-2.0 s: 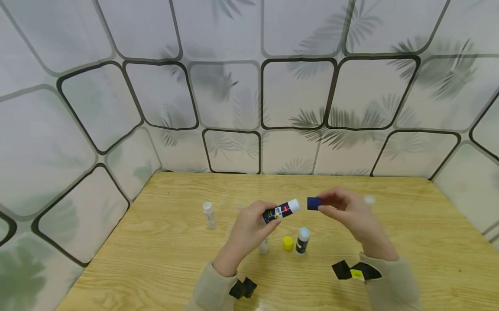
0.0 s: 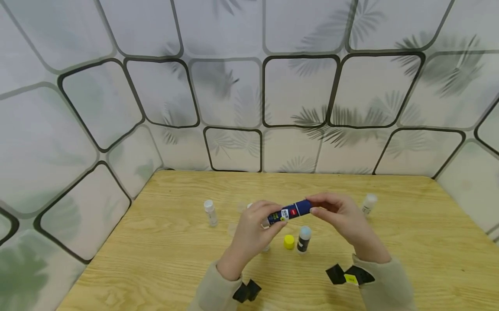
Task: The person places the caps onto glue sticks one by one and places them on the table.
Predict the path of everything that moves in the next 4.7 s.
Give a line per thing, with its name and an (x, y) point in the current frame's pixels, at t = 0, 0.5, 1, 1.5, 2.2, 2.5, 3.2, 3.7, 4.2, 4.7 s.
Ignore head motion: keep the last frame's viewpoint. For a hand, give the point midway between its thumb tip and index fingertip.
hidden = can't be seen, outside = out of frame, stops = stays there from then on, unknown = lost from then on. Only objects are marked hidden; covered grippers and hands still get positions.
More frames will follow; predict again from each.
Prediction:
navy glue stick: (285, 214) (285, 215) (284, 214) (288, 223) (285, 216) (286, 216) (311, 204) (338, 201) (340, 207) (340, 212)
dark blue cap: (304, 206) (303, 206) (302, 206) (300, 209) (294, 200) (294, 200) (321, 190) (346, 188) (346, 195) (345, 200)
right hand: (308, 203) (306, 202) (305, 202) (302, 205) (294, 199) (293, 199) (321, 190) (343, 186) (345, 194) (344, 198)

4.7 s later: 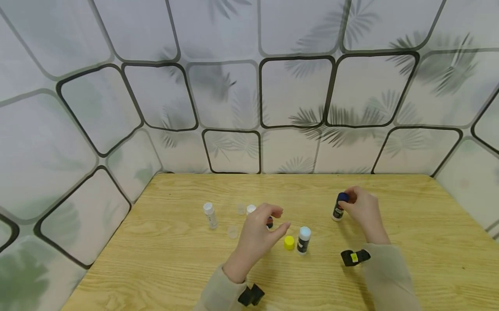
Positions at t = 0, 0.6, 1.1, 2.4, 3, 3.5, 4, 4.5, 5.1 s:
navy glue stick: (303, 242) (303, 242) (303, 242) (303, 242) (303, 242) (303, 242) (303, 242) (303, 242) (307, 217)
right hand: (342, 197) (341, 198) (341, 197) (343, 187) (318, 202) (302, 223) (299, 231) (302, 231) (312, 207)

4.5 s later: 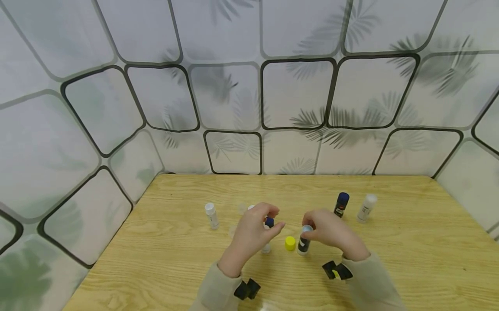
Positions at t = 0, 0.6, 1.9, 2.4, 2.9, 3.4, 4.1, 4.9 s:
navy glue stick: (304, 243) (308, 217) (287, 216) (280, 211) (261, 199) stops
dark blue cap: (269, 222) (269, 222) (269, 222) (269, 222) (269, 222) (269, 222) (266, 220) (276, 209)
left hand: (282, 218) (281, 218) (285, 218) (278, 214) (261, 204) stops
right hand: (302, 232) (313, 207) (299, 205) (298, 202) (286, 203) (269, 215) (267, 222) (275, 208)

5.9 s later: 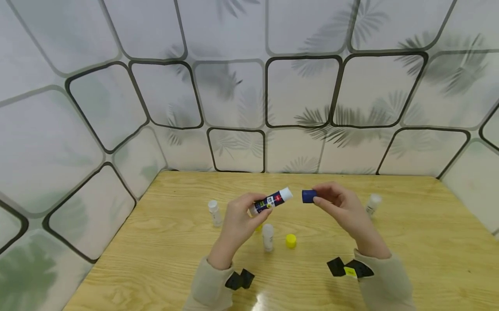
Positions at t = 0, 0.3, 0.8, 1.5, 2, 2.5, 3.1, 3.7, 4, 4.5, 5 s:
navy glue stick: (270, 201) (272, 203) (275, 205) (275, 207) (276, 209) (278, 211) (279, 211) (282, 211) (281, 212) (284, 219) (286, 220)
dark blue cap: (309, 196) (307, 195) (301, 198) (301, 201) (300, 204) stops
left hand: (270, 205) (271, 206) (273, 208) (274, 211) (274, 212) (276, 213) (278, 213) (280, 213) (280, 215) (288, 220) (290, 220)
right hand: (313, 194) (310, 194) (305, 196) (304, 198) (303, 200) (301, 202) (303, 200) (303, 199) (303, 200) stops

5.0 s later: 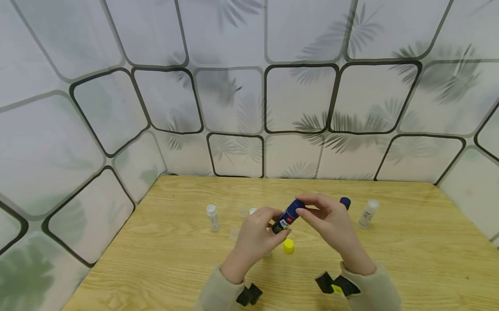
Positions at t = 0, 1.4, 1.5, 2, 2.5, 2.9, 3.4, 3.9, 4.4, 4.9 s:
navy glue stick: (283, 223) (280, 218) (280, 218) (299, 206) (308, 202) (310, 203) (312, 210) (313, 217) stops
dark blue cap: (296, 208) (291, 203) (291, 203) (313, 191) (320, 189) (318, 192) (318, 201) stops
left hand: (287, 223) (284, 219) (284, 219) (282, 217) (282, 217) (282, 217) (282, 217) (282, 218) (282, 218) (271, 214)
right hand: (297, 205) (286, 208) (287, 208) (308, 196) (316, 191) (314, 194) (316, 202) (315, 207) (315, 206) (318, 197)

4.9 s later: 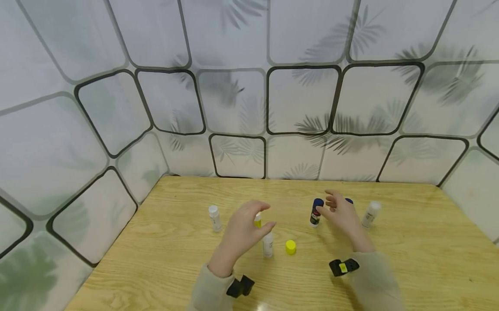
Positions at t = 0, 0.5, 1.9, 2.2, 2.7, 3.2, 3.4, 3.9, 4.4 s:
white glue stick: (268, 245) (268, 245) (270, 243) (270, 236) (269, 223) (268, 213) (268, 212) (254, 201) (246, 200)
left hand: (273, 215) (272, 233) (269, 241) (269, 235) (271, 222) (269, 212) (267, 207) (249, 194) (240, 190)

